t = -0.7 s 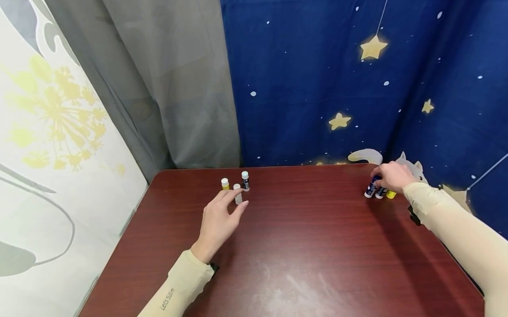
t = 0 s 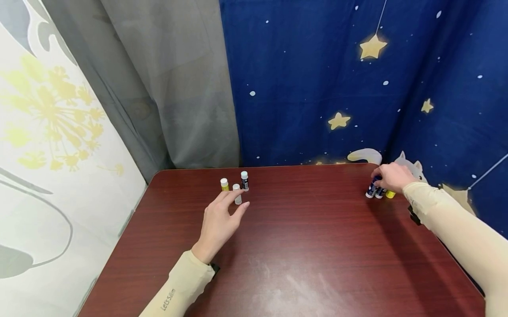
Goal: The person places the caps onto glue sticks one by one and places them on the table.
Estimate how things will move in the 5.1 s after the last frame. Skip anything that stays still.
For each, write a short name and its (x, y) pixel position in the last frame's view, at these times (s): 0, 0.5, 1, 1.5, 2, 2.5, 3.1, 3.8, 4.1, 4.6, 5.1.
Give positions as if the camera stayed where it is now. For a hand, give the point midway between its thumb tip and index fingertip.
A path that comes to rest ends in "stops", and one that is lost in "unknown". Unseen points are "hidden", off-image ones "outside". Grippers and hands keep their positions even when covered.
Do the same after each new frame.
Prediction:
left hand: (242, 198) (241, 198) (239, 197) (238, 195) (238, 195) (235, 195) (216, 177) (220, 182) (224, 187) (224, 189) (215, 180)
right hand: (370, 181) (365, 179) (356, 167) (344, 163) (329, 168) (311, 189) (310, 201) (323, 215) (321, 218) (318, 221) (315, 222)

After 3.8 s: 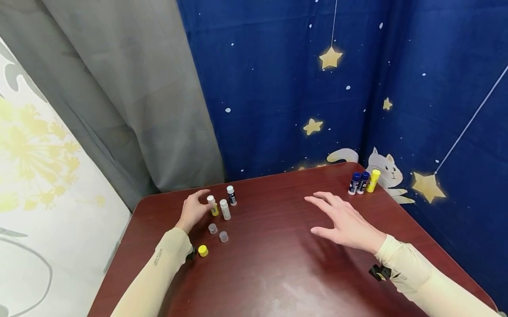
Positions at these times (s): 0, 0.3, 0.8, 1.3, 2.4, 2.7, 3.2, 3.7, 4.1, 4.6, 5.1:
yellow glue stick: (213, 206) (211, 205) (210, 203) (200, 200) (178, 195) (177, 195) (173, 194) (172, 198) (169, 200) (173, 199) (190, 196)
yellow cap: (203, 251) (203, 251) (203, 251) (203, 251) (203, 251) (203, 251) (203, 251) (203, 246) (203, 244) (206, 225) (228, 197)
left hand: (207, 198) (211, 202) (211, 204) (201, 196) (188, 196) (186, 196) (186, 196) (183, 201) (179, 203) (180, 202) (195, 197)
right hand: (304, 216) (303, 218) (301, 222) (298, 223) (231, 210) (211, 222) (196, 244) (194, 250) (194, 249) (199, 228) (222, 198)

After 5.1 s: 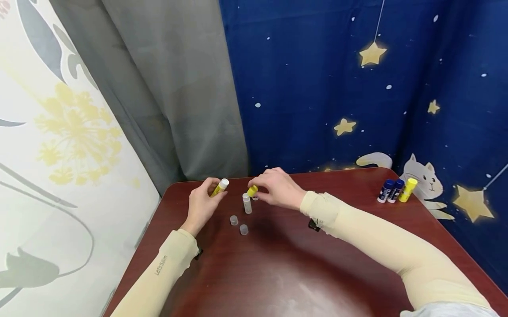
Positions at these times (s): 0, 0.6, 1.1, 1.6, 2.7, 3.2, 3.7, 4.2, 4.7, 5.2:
yellow glue stick: (219, 188) (237, 185) (245, 188) (251, 188) (268, 189) (268, 190) (269, 191) stops
yellow cap: (252, 191) (294, 177) (323, 176) (318, 178) (286, 183) (283, 184) (282, 188) (282, 189) (281, 191) (280, 192)
left hand: (219, 189) (237, 186) (246, 188) (252, 188) (270, 191) (269, 191) (270, 193) stops
right hand: (247, 192) (290, 178) (318, 176) (313, 179) (282, 184) (279, 185) (278, 188) stops

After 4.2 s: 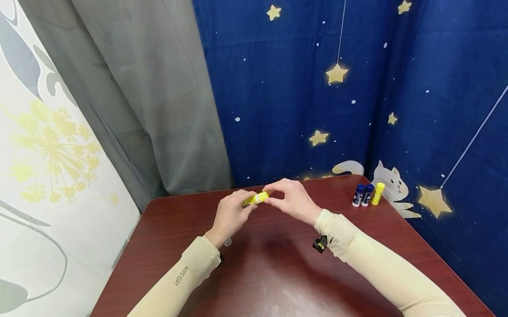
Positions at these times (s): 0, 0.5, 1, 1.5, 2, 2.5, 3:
yellow glue stick: (252, 200) (252, 201) (252, 202) (251, 204) (248, 204) (255, 197) (287, 179)
yellow cap: (263, 196) (262, 199) (261, 200) (258, 202) (256, 200) (267, 190) (296, 173)
right hand: (259, 197) (259, 199) (258, 200) (254, 202) (251, 200) (262, 191) (291, 174)

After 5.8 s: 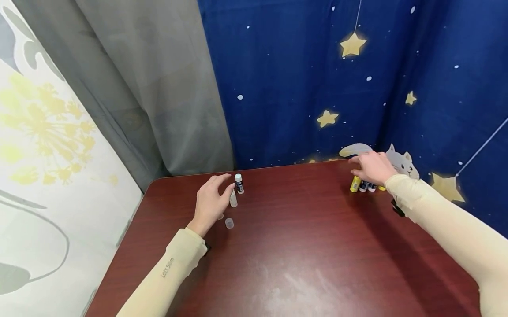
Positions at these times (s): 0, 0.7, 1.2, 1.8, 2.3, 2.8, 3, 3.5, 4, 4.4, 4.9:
white glue stick: (233, 198) (233, 198) (233, 198) (231, 198) (228, 194) (216, 187) (217, 186) (209, 185) (189, 186) (184, 188) (191, 186)
left hand: (228, 181) (204, 185) (216, 187) (228, 195) (226, 192) (215, 186) (215, 184) (208, 184) (188, 186) (182, 188) (190, 186)
right hand: (346, 168) (286, 171) (272, 183) (292, 191) (294, 193) (291, 192) (291, 193) (277, 191) (238, 203) (222, 221) (220, 224)

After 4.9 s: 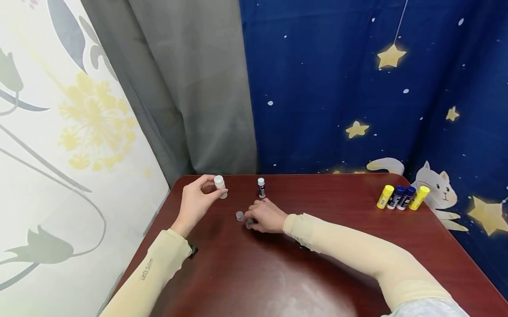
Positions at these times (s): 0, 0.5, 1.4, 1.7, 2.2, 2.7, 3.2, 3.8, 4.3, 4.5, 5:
white glue stick: (221, 187) (230, 184) (246, 182) (253, 184) (263, 188) (273, 191) (277, 193) stops
clear cap: (249, 223) (267, 199) (318, 188) (311, 185) (300, 183) (295, 183) (292, 187) stops
left hand: (219, 187) (228, 184) (244, 182) (252, 184) (262, 188) (272, 192) (275, 195) stops
right hand: (242, 225) (260, 201) (312, 189) (305, 185) (294, 184) (289, 184) (286, 188) (286, 189) stops

